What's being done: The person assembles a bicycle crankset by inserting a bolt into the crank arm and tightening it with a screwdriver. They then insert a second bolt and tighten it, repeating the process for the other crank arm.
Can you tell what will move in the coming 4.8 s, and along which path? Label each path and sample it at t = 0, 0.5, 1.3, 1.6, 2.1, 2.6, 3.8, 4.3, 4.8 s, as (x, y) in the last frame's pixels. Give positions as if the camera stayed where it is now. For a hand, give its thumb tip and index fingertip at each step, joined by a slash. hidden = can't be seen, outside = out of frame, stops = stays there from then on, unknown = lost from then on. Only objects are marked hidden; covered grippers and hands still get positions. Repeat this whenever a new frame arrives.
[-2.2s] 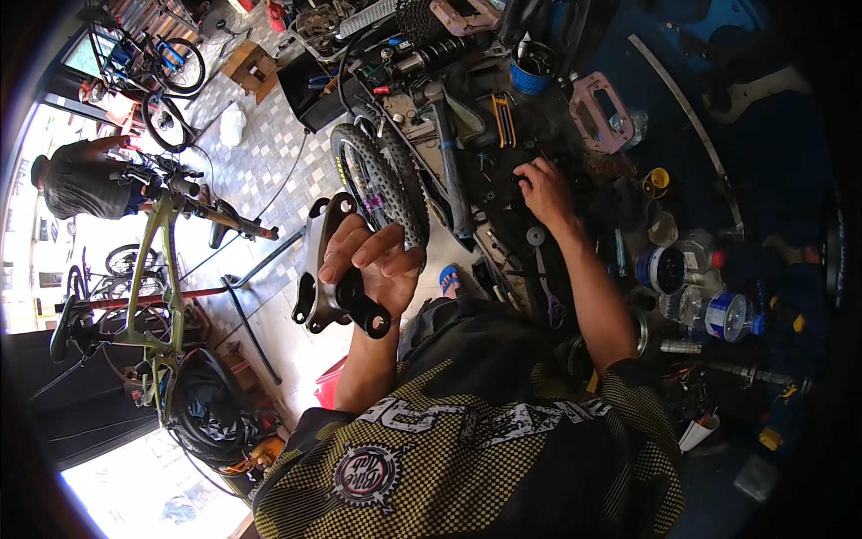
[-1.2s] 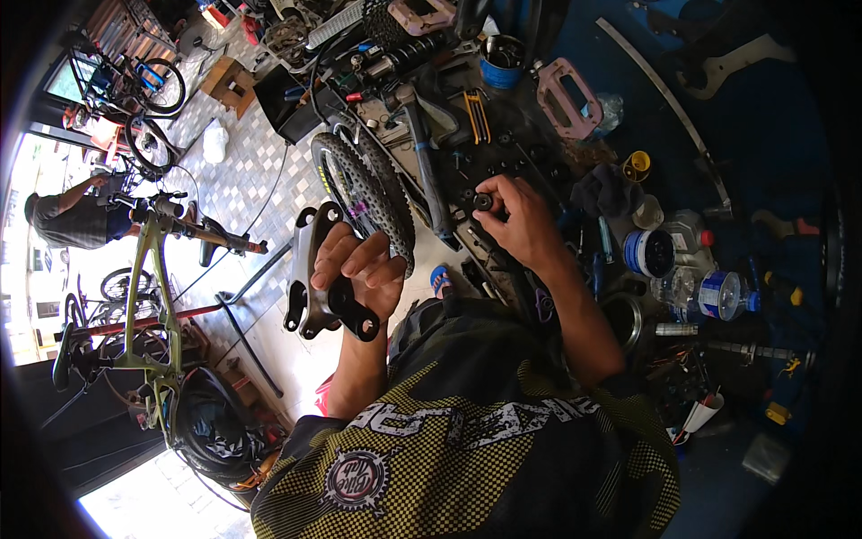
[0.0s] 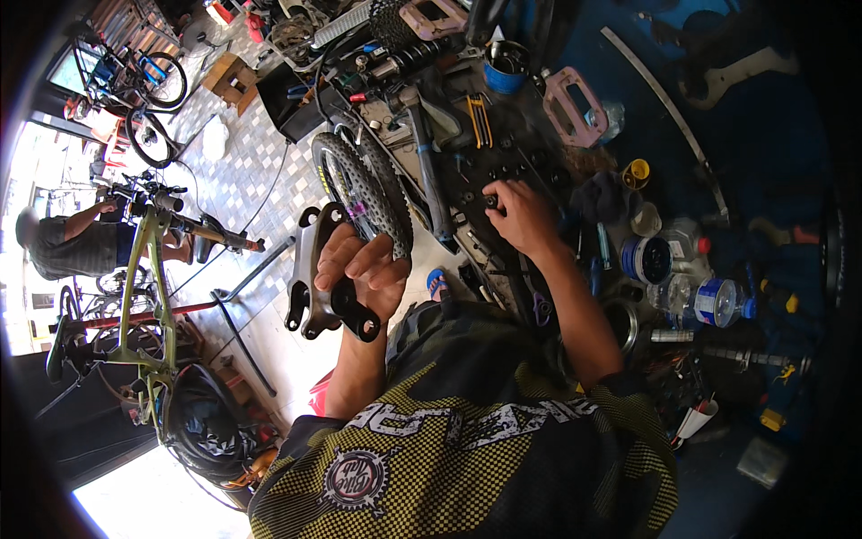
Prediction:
dark metal suspension linkage (crank arm part): (318, 272) (315, 278) (328, 268) (327, 266) (330, 262) (329, 262) (332, 248) (375, 230) (391, 222)
black round pivot bolt: hidden (474, 161) (493, 183) (489, 183) (488, 185) (484, 206) (419, 240) (470, 212) (429, 238)
left hand: (311, 257)/(319, 268) (318, 253)/(322, 274) (337, 247)/(337, 262) (336, 243)/(336, 260) (338, 239)/(339, 255) (340, 238)/(339, 256) (292, 218)/(345, 216) (319, 200)/(384, 196) (368, 193)/(370, 183)
right hand: (490, 211)/(488, 189) (475, 164)/(475, 149) (502, 190)/(486, 162) (500, 192)/(484, 164) (502, 198)/(489, 171) (498, 220)/(487, 190) (419, 248)/(437, 232) (466, 227)/(495, 209) (430, 258)/(436, 231)

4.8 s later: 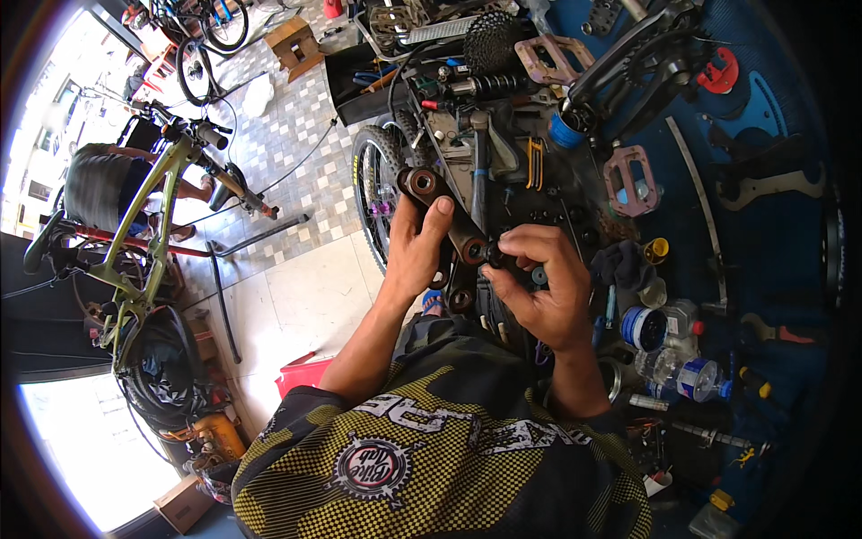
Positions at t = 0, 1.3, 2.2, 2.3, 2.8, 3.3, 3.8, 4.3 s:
dark metal suspension linkage (crank arm part): (453, 229) (453, 224) (466, 223) (464, 223) (457, 216) (451, 212) (443, 209) (444, 180)
blue T-handle hex wrench: hidden (597, 276) (573, 284) (572, 281) (538, 244) (529, 244) (528, 239) (537, 197)
left hand: (445, 196)/(441, 188) (452, 201)/(440, 190) (455, 191)/(465, 195) (455, 192)/(461, 192) (477, 207)/(456, 198) (472, 210)/(447, 195) (467, 204)/(445, 194) (475, 175)/(452, 167)
right hand: (490, 272)/(508, 249) (478, 259)/(501, 243) (585, 291)/(577, 271) (584, 289)/(578, 269) (562, 255)/(550, 230) (547, 252)/(523, 228) (530, 244)/(530, 216) (528, 263)/(549, 230)

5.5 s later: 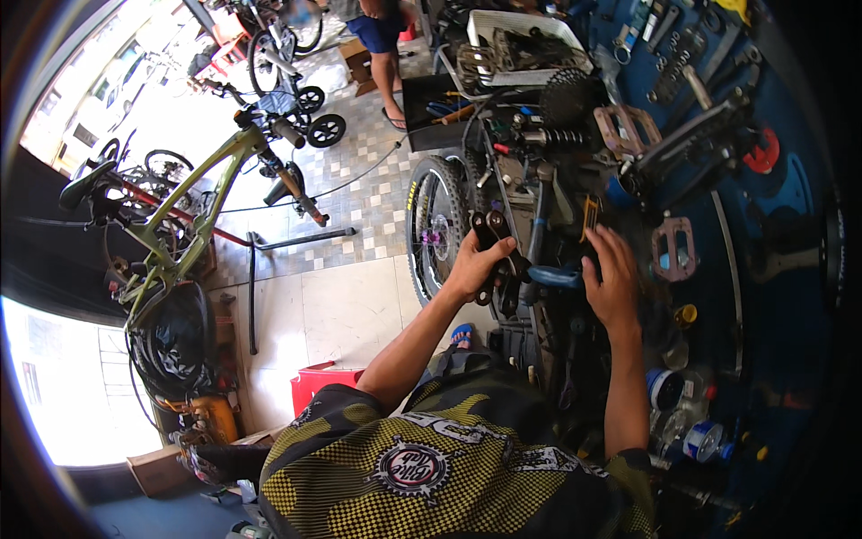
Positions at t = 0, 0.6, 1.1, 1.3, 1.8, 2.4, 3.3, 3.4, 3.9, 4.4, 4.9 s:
dark metal suspension linkage (crank arm part): (497, 252) (495, 236) (474, 231) (491, 243) (476, 237) (473, 235) (487, 241) (498, 255) (484, 237) (461, 219) (475, 232)
blue T-handle hex wrench: (556, 276) (540, 269) (537, 244) (534, 282) (535, 259) (529, 256) (542, 263) (551, 270) (552, 272) (530, 220) (540, 240)
left hand: (512, 239)/(503, 236) (518, 247)/(495, 224) (491, 223)/(472, 220) (512, 253)/(490, 232) (498, 237)/(477, 229) (489, 230)/(472, 222) (511, 256)/(492, 231) (517, 277)/(500, 239) (484, 232)/(487, 227) (456, 203)/(461, 206) (479, 217)/(483, 230)
right hand: (588, 261)/(591, 229) (567, 279)/(545, 255) (565, 305)/(544, 279) (564, 302)/(530, 275) (550, 331)/(523, 309) (548, 337)/(523, 318) (553, 282)/(557, 265) (568, 252)/(562, 249) (576, 234)/(578, 214) (550, 294)/(566, 253) (530, 301)/(523, 271)

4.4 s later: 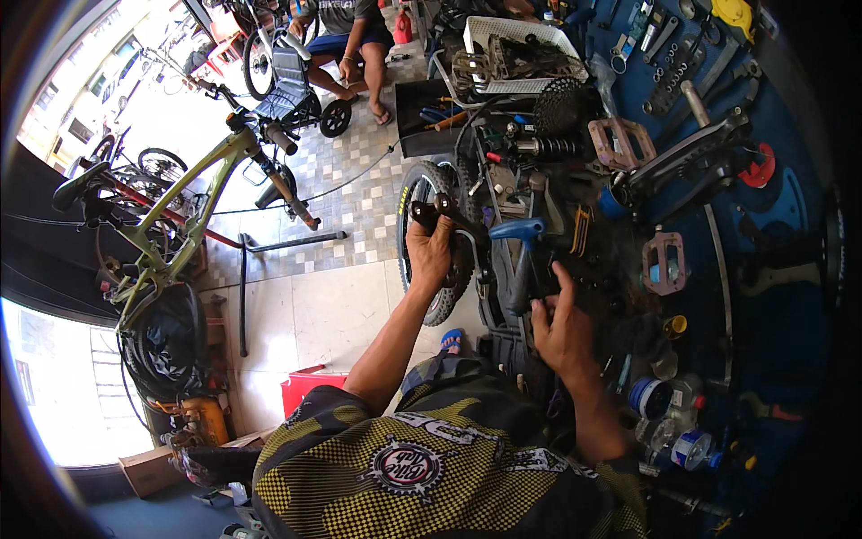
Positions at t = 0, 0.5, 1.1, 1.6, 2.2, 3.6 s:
dark metal suspension linkage (crank arm part): (451, 229) (465, 242) (477, 262) (502, 271) (492, 279) (462, 284)
blue T-handle hex wrench: (520, 232) (529, 254) (538, 271) (547, 279) (539, 283) hidden
left hand: (447, 213)/(451, 215) (469, 228)/(473, 240) (491, 275)/(487, 255) (487, 278)/(500, 257) (490, 282)/(493, 261) (470, 303)/(483, 268)
right hand: (539, 305)/(556, 265) (519, 314)/(512, 285) (536, 308)/(544, 281) (565, 268)/(555, 275) (560, 257)/(553, 272) (579, 299)/(585, 291)

